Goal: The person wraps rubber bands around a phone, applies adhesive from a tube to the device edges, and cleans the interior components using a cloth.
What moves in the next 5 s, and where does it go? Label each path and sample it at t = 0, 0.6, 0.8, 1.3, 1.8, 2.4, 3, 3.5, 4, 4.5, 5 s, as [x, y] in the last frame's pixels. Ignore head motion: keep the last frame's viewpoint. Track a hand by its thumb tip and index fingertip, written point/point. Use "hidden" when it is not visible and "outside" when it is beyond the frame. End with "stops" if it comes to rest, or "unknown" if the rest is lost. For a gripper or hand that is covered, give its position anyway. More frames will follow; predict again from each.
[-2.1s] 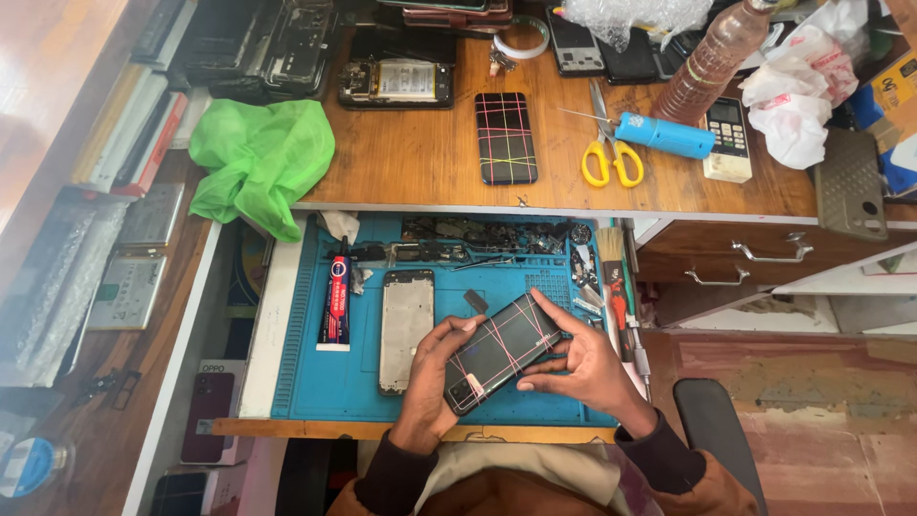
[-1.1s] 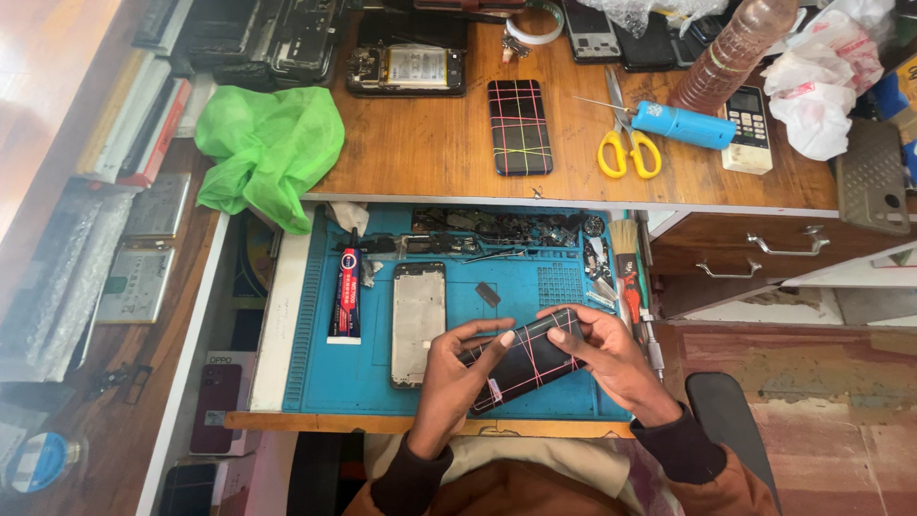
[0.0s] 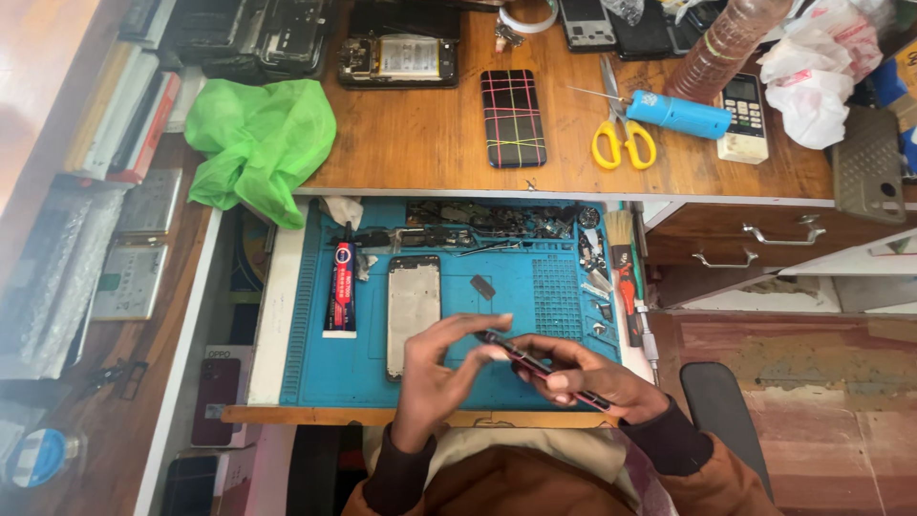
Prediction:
black phone with pink rubber bands: [549, 373] [541, 366] [536, 362] [546, 366] [543, 366] [529, 367] [529, 362] [504, 355] [505, 328] [567, 299] [541, 302]
left hand: [501, 350]/[506, 324] [478, 342]/[489, 343] [462, 331]/[488, 349] [471, 337]/[490, 336] [470, 342]/[489, 331] [461, 333]/[476, 332] [457, 327]/[469, 322] [445, 313]/[465, 313] [449, 302]/[470, 305] [452, 342]/[399, 291] [444, 343]/[401, 295]
right hand: [548, 380]/[509, 351] [568, 341]/[491, 363] [566, 335]/[494, 349] [565, 329]/[489, 373] [566, 327]/[490, 371] [551, 326]/[476, 363] [553, 327]/[481, 354] [531, 327]/[481, 344] [520, 330]/[501, 309] [589, 261]/[534, 283] [569, 265]/[510, 260]

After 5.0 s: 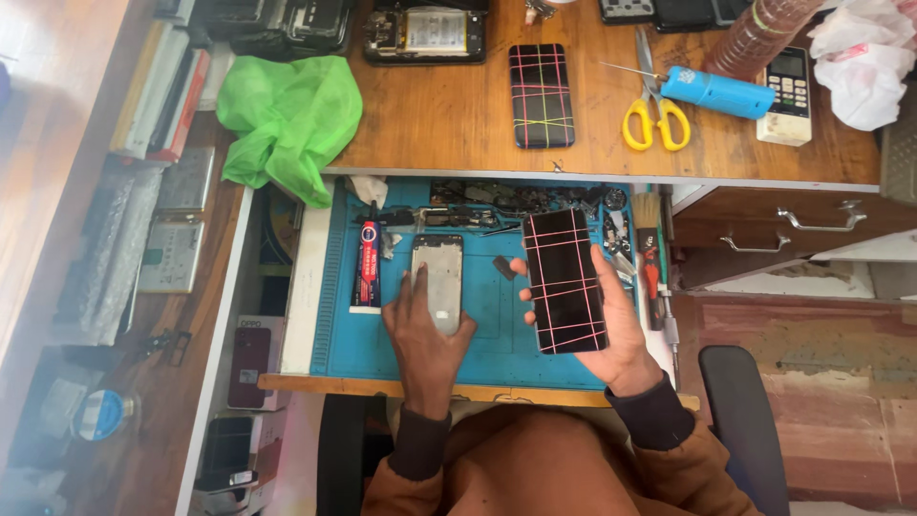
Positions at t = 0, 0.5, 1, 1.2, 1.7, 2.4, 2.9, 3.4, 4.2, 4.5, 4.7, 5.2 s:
black phone with pink rubber bands: [565, 281] [556, 278] [546, 273] [549, 273] [553, 261] [555, 262] [617, 229] [570, 241] [549, 247] [549, 244] [548, 245] [550, 275]
left hand: [463, 316]/[422, 267] [499, 293]/[490, 253] [529, 291]/[485, 214] [545, 325]/[478, 216] [537, 340]/[538, 302] [538, 336]/[541, 318] [532, 295]/[531, 265] [510, 210]/[565, 181] [513, 202]/[531, 178] [507, 198]/[537, 178] [486, 201]/[568, 181] [482, 235]/[575, 236]
right hand: [596, 245]/[535, 237] [609, 248]/[539, 240] [590, 273]/[549, 254] [588, 264]/[544, 246] [600, 254]/[545, 247] [615, 242]/[550, 238] [681, 247]/[614, 204] [621, 261]/[610, 188] [575, 314]/[581, 309] [571, 315]/[578, 309] [613, 276]/[622, 262] [606, 283]/[594, 260]

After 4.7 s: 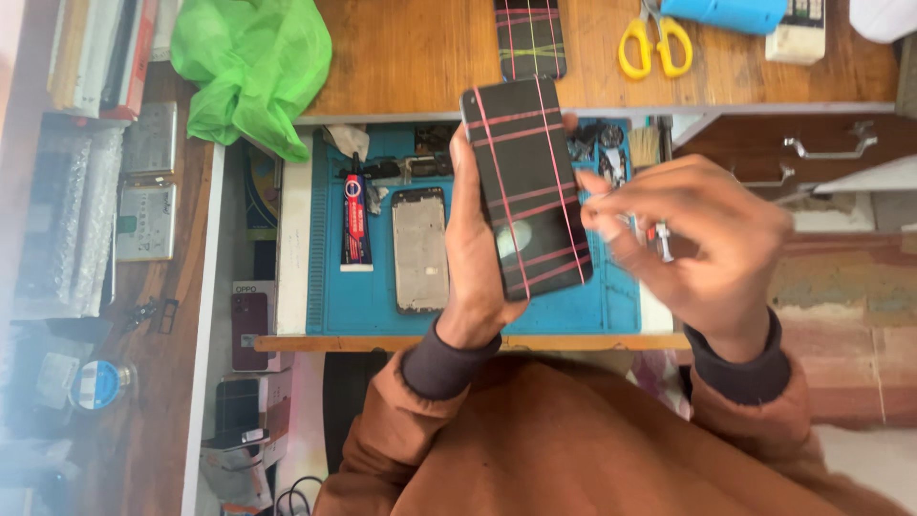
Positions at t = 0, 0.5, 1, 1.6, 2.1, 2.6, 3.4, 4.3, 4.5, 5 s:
black phone with pink rubber bands: [526, 188] [530, 221] [535, 240] [542, 245] [546, 252] [550, 252] [536, 249] [525, 234] stops
left hand: [454, 141]/[545, 112] [454, 182]/[556, 176] [464, 208]/[496, 155] [468, 209]/[518, 160] [467, 211]/[532, 168] [471, 212]/[529, 168] [453, 210]/[519, 169] [436, 201]/[484, 152] [437, 207]/[500, 164] [446, 213]/[504, 165]
right hand: [598, 217]/[607, 202] [593, 225]/[580, 202] [619, 209]/[590, 190] [574, 272]/[600, 149] [593, 209]/[592, 129] [602, 251]/[535, 172] [710, 220]/[582, 191] [628, 266]/[532, 216] [649, 246]/[553, 205] [618, 266]/[542, 229]

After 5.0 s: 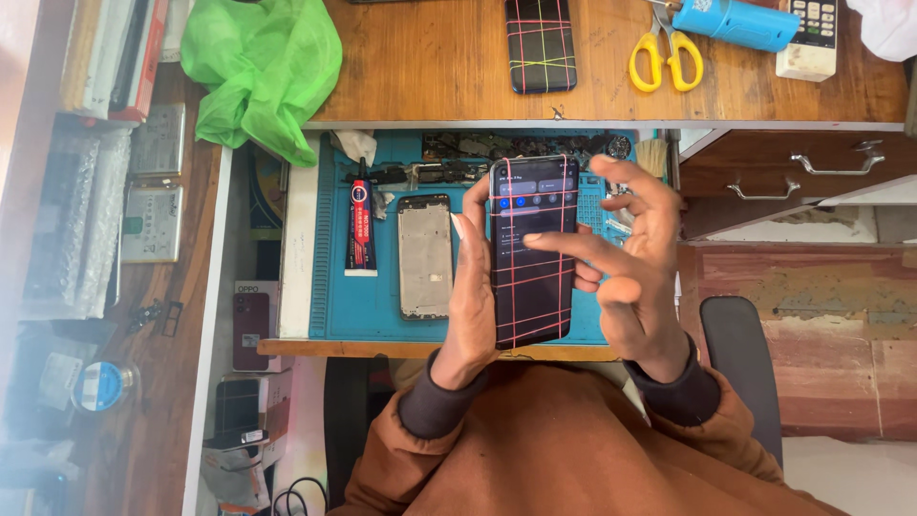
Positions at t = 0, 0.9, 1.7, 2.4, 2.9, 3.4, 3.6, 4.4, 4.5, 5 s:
black phone with pink rubber bands: [533, 251] [529, 254] [488, 238] [485, 127] [464, 110] [477, 75] stops
left hand: [453, 226]/[512, 180] [458, 222]/[512, 177] [437, 234]/[435, 167] [573, 389]/[568, 284] [597, 427]/[594, 380] [541, 375]/[534, 365] [389, 142]/[382, 149] outside outside outside
right hand: [624, 287]/[547, 244] [718, 268]/[620, 221] [515, 280]/[508, 208] [480, 157]/[479, 128] [469, 185]/[461, 147] [495, 134]/[482, 154] [496, 131]/[473, 140] [475, 208]/[467, 195] stops

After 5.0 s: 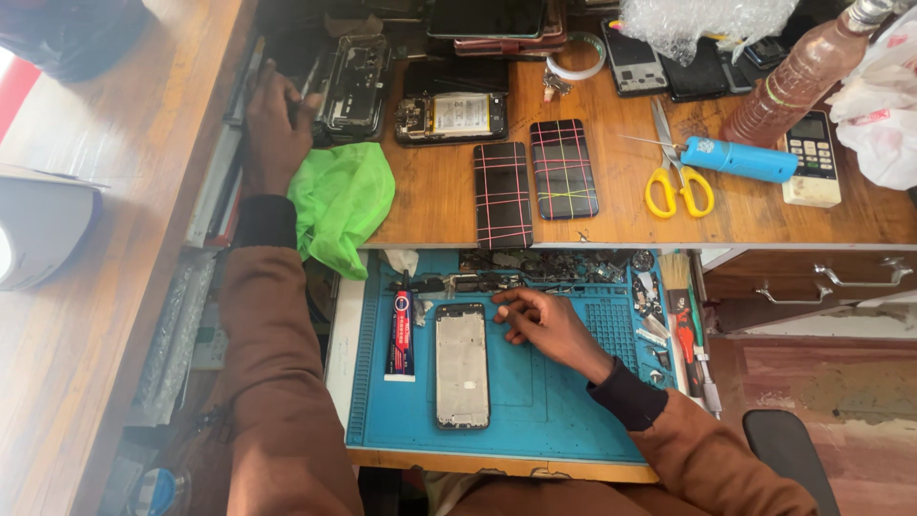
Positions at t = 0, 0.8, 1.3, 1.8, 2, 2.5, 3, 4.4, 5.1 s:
opened phone with exposed battery and circuit board: hidden hidden [296, 109] [296, 109] [296, 109] [305, 104] [304, 101] [286, 103] [413, 245]
bunch of dark phone frames: [295, 72] [294, 67] [336, 66] [350, 74] [355, 97] stops
left hand: [309, 102]/[288, 82] [289, 113]/[283, 82] [340, 105]/[341, 86] [374, 136]/[380, 106] [374, 120]/[356, 118] [328, 137]/[303, 99] [328, 138]/[277, 89] [318, 141]/[258, 104] [446, 305]/[365, 246]

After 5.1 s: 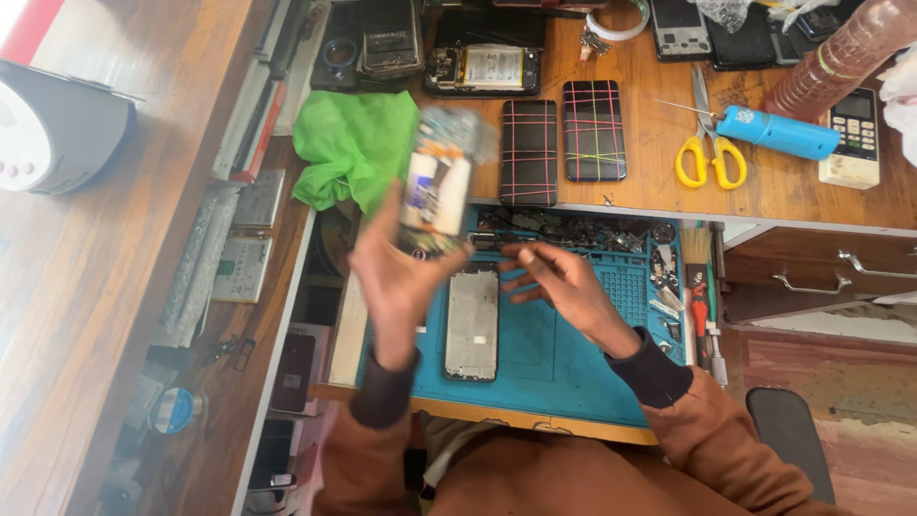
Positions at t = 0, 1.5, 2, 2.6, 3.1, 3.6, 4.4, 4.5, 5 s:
opened phone with exposed battery and circuit board: [443, 183] [561, 310] [564, 318] [568, 315] [560, 326] stops
bunch of dark phone frames: [390, 34] [390, 34] [390, 34] [390, 34] [390, 34] [390, 34] outside outside [322, 10]
left hand: [470, 249]/[394, 181] [590, 340]/[556, 280] [585, 335]/[545, 277] [595, 340]/[560, 279] [563, 268]/[546, 241] [431, 41]/outside [425, 23]/outside [422, 22]/outside [354, 30]/outside
right hand: [525, 257]/[504, 252] [602, 293]/[598, 289] [600, 286]/[606, 257] [666, 267]/[665, 259] [781, 310]/[773, 294] [750, 298]/[758, 298] [741, 298]/[751, 292] [741, 298]/[751, 292] [731, 305]/[746, 290]

